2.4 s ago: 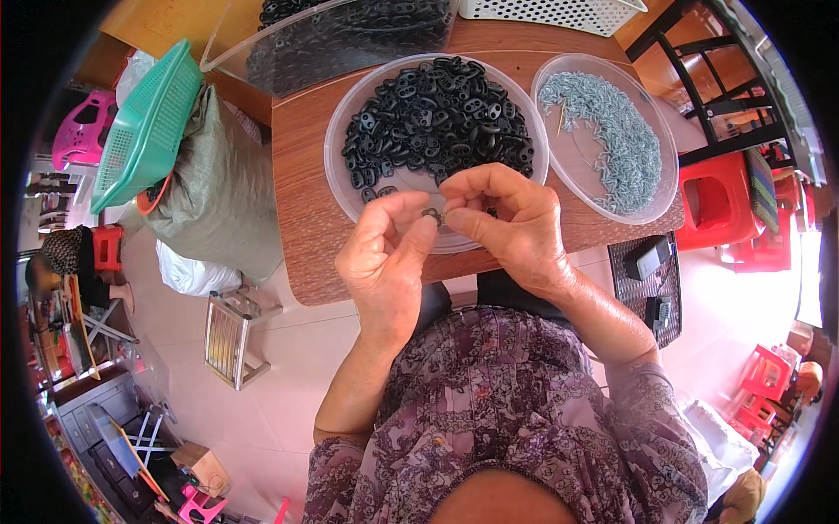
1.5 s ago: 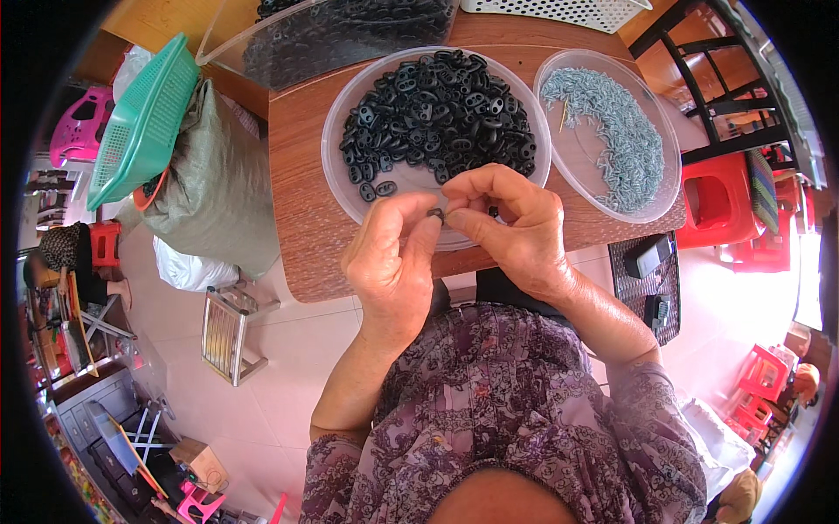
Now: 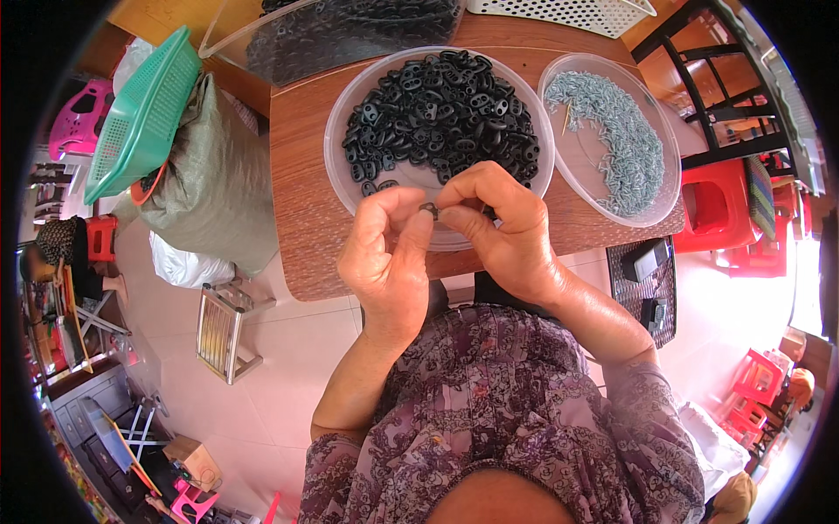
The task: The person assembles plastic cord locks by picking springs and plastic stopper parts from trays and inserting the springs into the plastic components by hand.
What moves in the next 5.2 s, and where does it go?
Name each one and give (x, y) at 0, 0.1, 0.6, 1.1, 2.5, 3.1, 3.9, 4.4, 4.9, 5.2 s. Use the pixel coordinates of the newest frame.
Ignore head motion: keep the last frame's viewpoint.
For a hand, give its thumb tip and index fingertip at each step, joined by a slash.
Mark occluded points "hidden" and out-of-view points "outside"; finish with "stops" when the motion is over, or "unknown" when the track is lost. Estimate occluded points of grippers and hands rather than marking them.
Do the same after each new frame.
black oval cord lock half: (429, 210) (429, 210) (432, 211) (432, 212) (429, 210) (430, 207) (427, 210) (422, 199) (414, 204) (400, 208)
small metal spring: (437, 208) (437, 209) (442, 210) hidden hidden (437, 206) (433, 203) (431, 201) (419, 206) (412, 208)
left hand: (427, 214)/(413, 198) (427, 214)/(413, 198) (428, 216)/(417, 200) (434, 215)/(417, 199) (427, 217)/(410, 200) (429, 211)/(407, 188) (430, 214)/(413, 192) (419, 202)/(399, 178) (410, 209)/(408, 193) (402, 209)/(395, 194)
right hand: (450, 216)/(451, 204) (450, 216)/(448, 199) (453, 218)/(450, 195) (452, 218)/(449, 194) (450, 216)/(450, 208) (454, 213)/(451, 201) (446, 214)/(450, 205) (444, 213)/(444, 198) (435, 220)/(437, 216) (427, 216)/(427, 206)

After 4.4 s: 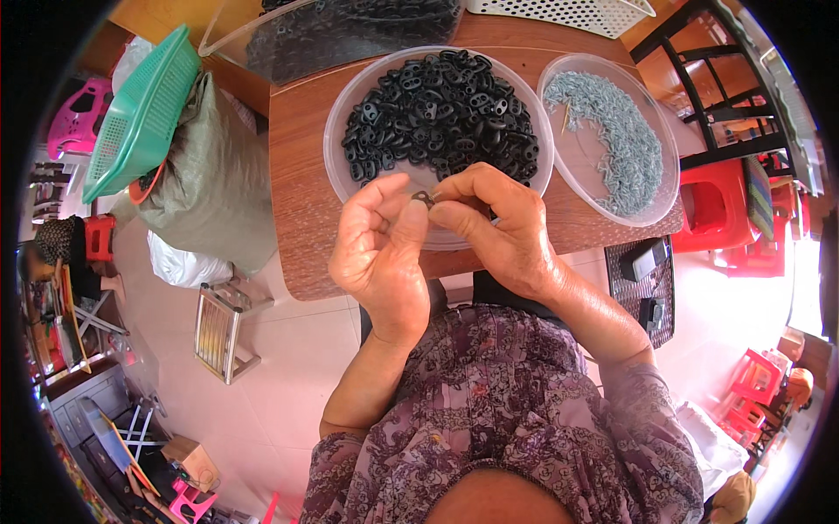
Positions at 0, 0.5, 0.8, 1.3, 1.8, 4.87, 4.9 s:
black oval cord lock half: (421, 198) (413, 204) (399, 207) (404, 209) (403, 206) (342, 226) (345, 222)
small metal spring: (430, 200) (418, 205) (411, 208) hidden hidden (343, 217) (347, 213)
left hand: (418, 201)/(398, 177) (409, 208)/(407, 192) (401, 208)/(394, 193) (407, 213)/(406, 200) (401, 212)/(399, 197) (329, 221)/(336, 211) (330, 219)/(339, 209)
right hand: (443, 213)/(443, 197) (434, 220)/(436, 215) (426, 215)/(426, 205) (422, 211)/(427, 206) (429, 211)/(428, 199) (507, 210)/(508, 196) (449, 199)/(436, 182)

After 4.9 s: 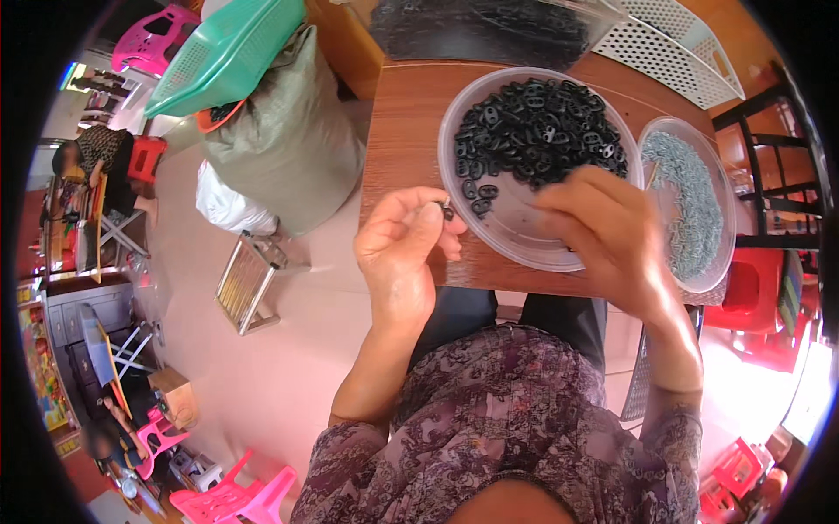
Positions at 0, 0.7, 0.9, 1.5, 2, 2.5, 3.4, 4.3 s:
black oval cord lock half: (446, 211) (463, 214) (482, 217) (532, 232) (528, 229) (531, 226) stops
black oval cord lock mating half: (488, 191) (494, 195) (519, 199) (544, 205) (539, 206) (535, 212) (538, 215) (538, 221)
small metal spring: (450, 203) (467, 208) (489, 211) (539, 222) (535, 221) hidden hidden hidden
left hand: (433, 203)/(441, 196) (452, 205)/(456, 196) (473, 210)/(476, 200) (524, 224)/(519, 201) (522, 220)/(515, 200) (521, 220)/(518, 200) (526, 215)/(525, 189) (526, 229)/(519, 193)
right hand: (557, 221)/(553, 201) (502, 196)/(509, 190) (522, 208)/(528, 197) (558, 203)/(545, 195) (551, 208)/(544, 197) (548, 217)/(543, 207) (541, 240)/(553, 210) (541, 243)/(556, 211)

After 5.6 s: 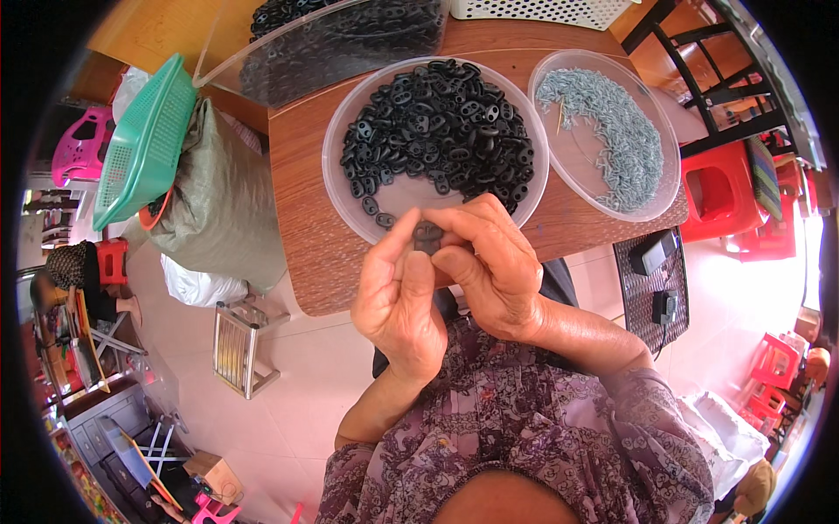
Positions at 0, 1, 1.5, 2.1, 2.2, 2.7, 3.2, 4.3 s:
right hand: (444, 251)/(440, 215) (445, 233)/(444, 220) (445, 240)/(444, 222) (448, 252)/(439, 219) (448, 252)/(439, 219) (448, 251)/(445, 217) (444, 254)/(444, 220) (442, 256)/(446, 226)

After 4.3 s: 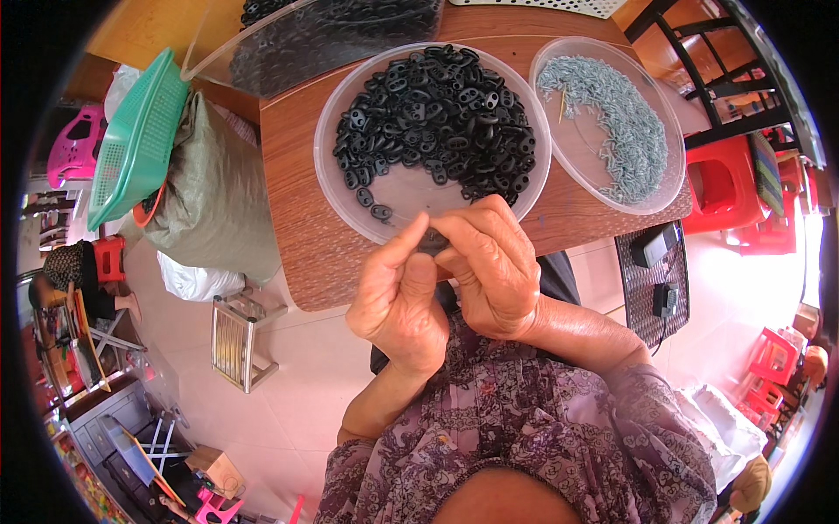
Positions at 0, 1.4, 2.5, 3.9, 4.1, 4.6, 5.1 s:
black oval cord lock half: hidden hidden hidden (424, 191) (427, 200) (430, 205) (441, 211)
left hand: (424, 257)/(408, 218) (410, 257)/(403, 225) (344, 202)/(331, 181) (410, 195)/(415, 183) (423, 200)/(428, 192) (433, 204)/(432, 193) (436, 208)/(432, 199)
right hand: (441, 251)/(444, 220) (434, 251)/(434, 224) outside (597, 149)/(599, 139) (593, 153)/(593, 143) (600, 150)/(600, 136) (558, 147)/(549, 140)

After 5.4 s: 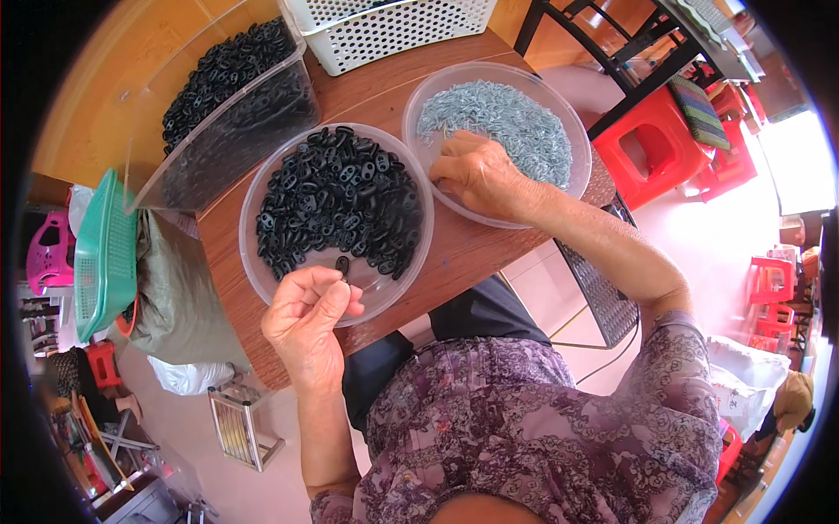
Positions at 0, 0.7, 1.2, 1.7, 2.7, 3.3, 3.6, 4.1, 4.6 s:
black oval cord lock half: (342, 282) (341, 277) (338, 273) (342, 276) (346, 285) (344, 286) (336, 282) (342, 289) (258, 329)
small metal spring: hidden hidden hidden (354, 275) (355, 282) (349, 283) (345, 278) (301, 301) (262, 322)
left hand: (342, 284)/(331, 273) (343, 280)/(335, 266) (338, 274)/(331, 260) (340, 277)/(337, 266) (347, 288)/(344, 274) (345, 288)/(338, 279) (335, 286)/(333, 275) (341, 292)/(340, 283) (258, 332)/(249, 316)
right hand: (446, 183)/(437, 178) (444, 182)/(437, 176) (449, 166)/(450, 162) (370, 269)/(363, 266) (367, 281)/(357, 266) (362, 282)/(352, 270) (356, 281)/(353, 268) (356, 284)/(350, 283) (328, 267)/(317, 262)

